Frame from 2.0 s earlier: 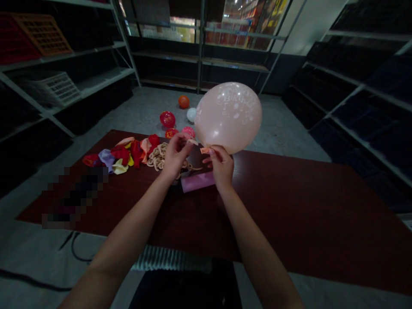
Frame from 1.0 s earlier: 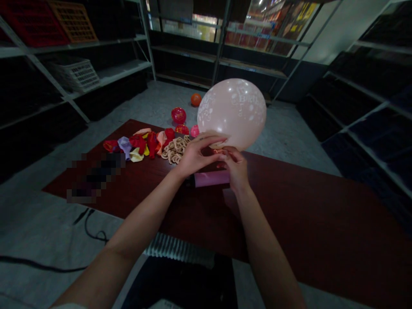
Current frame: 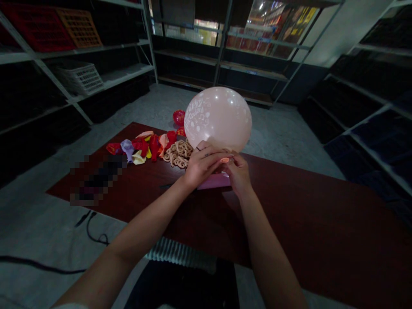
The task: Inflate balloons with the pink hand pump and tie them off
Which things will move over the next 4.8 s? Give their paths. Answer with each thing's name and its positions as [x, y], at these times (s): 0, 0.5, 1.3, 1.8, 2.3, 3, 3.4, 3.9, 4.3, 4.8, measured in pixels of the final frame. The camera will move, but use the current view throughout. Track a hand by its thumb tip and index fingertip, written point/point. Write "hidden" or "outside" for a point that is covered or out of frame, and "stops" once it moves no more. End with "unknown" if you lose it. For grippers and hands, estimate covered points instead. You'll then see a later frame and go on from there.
pale pink printed balloon: [218, 120] [219, 127] [234, 131] [242, 132] [239, 131] [224, 126] [223, 125] [243, 123] [234, 130] [241, 134]
short beige string: [223, 152] [225, 152] [216, 153] hidden hidden [226, 155] [224, 157] [230, 160] [221, 157] [220, 157]
left hand: [225, 161]/[233, 156] [224, 160]/[227, 158] [219, 143]/[217, 144] [228, 154]/[227, 153] [230, 157]/[231, 155] [221, 145]/[222, 158] [223, 151]/[219, 162] [225, 160]/[224, 159] [220, 149]/[218, 152] [221, 150]/[216, 151]
right hand: [224, 156]/[220, 153] [230, 153]/[220, 149] [212, 160]/[211, 166] [214, 164]/[215, 160] [217, 160]/[215, 159] [230, 153]/[230, 164] [228, 155]/[228, 167] [234, 152]/[229, 167] [229, 154]/[225, 157] [225, 161]/[222, 163]

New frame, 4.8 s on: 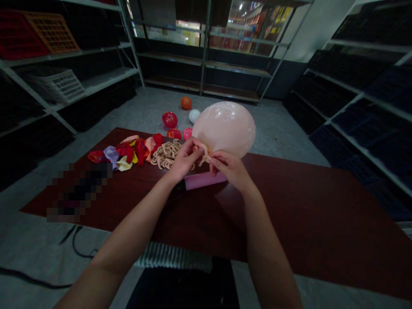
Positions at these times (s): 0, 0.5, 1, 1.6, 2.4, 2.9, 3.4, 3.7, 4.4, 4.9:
pale pink printed balloon: [223, 130] [221, 131] [214, 129] [213, 126] [212, 126] [221, 130] [211, 127] [205, 125] [224, 124] [219, 126]
short beige string: [205, 155] [206, 161] [202, 155] [213, 150] [212, 154] [209, 157] [212, 155] [209, 156] [197, 148] [206, 151]
left hand: [205, 148]/[201, 150] [213, 156]/[215, 156] [206, 147]/[202, 143] [211, 153]/[217, 145] [211, 152]/[211, 151] [210, 151]/[210, 154] [211, 156]/[213, 150] [211, 155]/[213, 154] [190, 134]/[190, 143] [207, 147]/[210, 146]
right hand: [210, 159]/[208, 161] [209, 158]/[206, 156] [203, 159]/[203, 161] [213, 150]/[212, 151] [217, 153]/[213, 151] [213, 155]/[208, 151] [212, 151]/[211, 153] [210, 153]/[208, 153] [205, 156]/[202, 158] [211, 152]/[209, 154]

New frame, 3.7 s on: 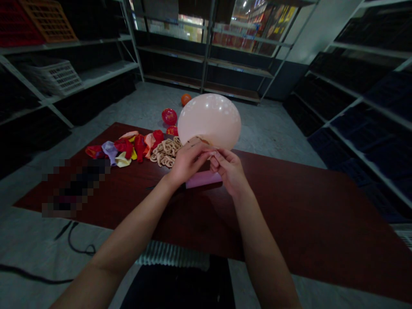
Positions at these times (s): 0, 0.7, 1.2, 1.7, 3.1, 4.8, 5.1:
pale pink printed balloon: [209, 123] [228, 122] [223, 124] [215, 124] [213, 127] [169, 139] [169, 139]
pink hand pump: [202, 179] [202, 179] [202, 179] [202, 179] [202, 179] [191, 178] [192, 177]
short beige string: [210, 154] [199, 146] [208, 149] [195, 152] [196, 151] hidden hidden
left hand: [213, 153]/[215, 153] [192, 131]/[191, 140] [210, 145]/[212, 144] [191, 139]/[194, 146] [192, 130]/[188, 147] [207, 136]/[207, 126] [163, 146]/[165, 142]
right hand: [213, 152]/[210, 152] [207, 154]/[203, 156] [213, 150]/[211, 152] [202, 158]/[199, 162] [205, 154]/[203, 160] [191, 173]/[192, 169] [188, 185]/[192, 169]

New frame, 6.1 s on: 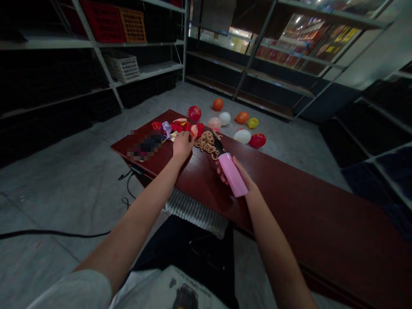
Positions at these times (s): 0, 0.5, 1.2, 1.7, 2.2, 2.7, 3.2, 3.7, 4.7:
pink hand pump: [232, 173] [229, 176] [226, 180] [225, 180] [226, 179] [226, 179] [224, 178] [229, 169] [241, 155]
peach balloon: [194, 130] [191, 133] [193, 135] [194, 134] [199, 136] [201, 136] [201, 136] [203, 129] [187, 117]
left hand: [192, 138]/[192, 139] [187, 133]/[188, 130] [190, 135]/[194, 132] [197, 133]/[198, 134] [205, 138]/[204, 138] [205, 140]/[209, 141] [204, 129]/[213, 135] [218, 116]/[223, 127] [201, 111]/[202, 127]
right hand: [231, 155]/[216, 164] [227, 159]/[213, 167] [223, 162]/[210, 171] [222, 161]/[210, 172] [223, 160]/[211, 169] [223, 161]/[211, 168] [220, 165]/[213, 169] [220, 171]/[221, 160] [243, 163]/[246, 154]

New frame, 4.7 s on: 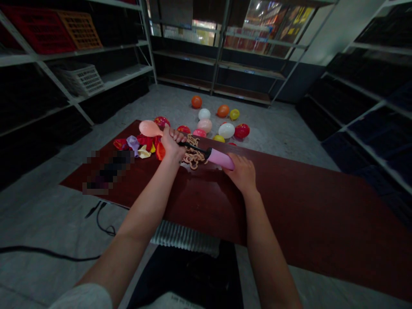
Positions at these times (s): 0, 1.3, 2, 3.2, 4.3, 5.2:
pink hand pump: [220, 159] [218, 159] [211, 158] [221, 159] [231, 158] [214, 163]
peach balloon: [149, 129] [155, 131] [155, 130] [150, 129] [137, 127] [167, 127]
left hand: [166, 119]/[171, 137] [174, 130]/[177, 143] [174, 128]/[177, 141] [168, 128]/[171, 140] [160, 124]/[160, 136] [185, 130]/[185, 143]
right hand: [225, 165]/[227, 155] [223, 167]/[226, 156] [214, 166]/[220, 153] [226, 165]/[231, 155] [238, 163]/[243, 153] [214, 172]/[222, 166]

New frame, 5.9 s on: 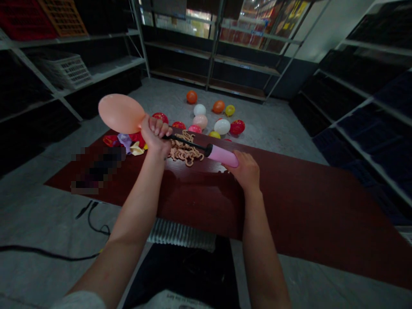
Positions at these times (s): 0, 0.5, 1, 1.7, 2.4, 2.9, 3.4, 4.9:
pink hand pump: [223, 156] [220, 158] [208, 158] [224, 156] [212, 160] [209, 157] [224, 157] [227, 155]
peach balloon: [122, 113] [132, 120] [152, 122] [118, 119] [158, 123] [143, 125] [114, 111] [122, 127]
left hand: [149, 111]/[152, 130] [157, 118]/[161, 134] [175, 124]/[176, 139] [149, 114]/[151, 131] [180, 126]/[180, 142] [169, 124]/[168, 137] [153, 114]/[157, 133] [152, 122]/[154, 135]
right hand: [223, 162]/[231, 153] [222, 164]/[229, 157] [209, 166]/[217, 160] [226, 160]/[233, 153] [212, 167]/[221, 161] [209, 163]/[220, 157] [225, 161]/[233, 155] [233, 158]/[239, 151]

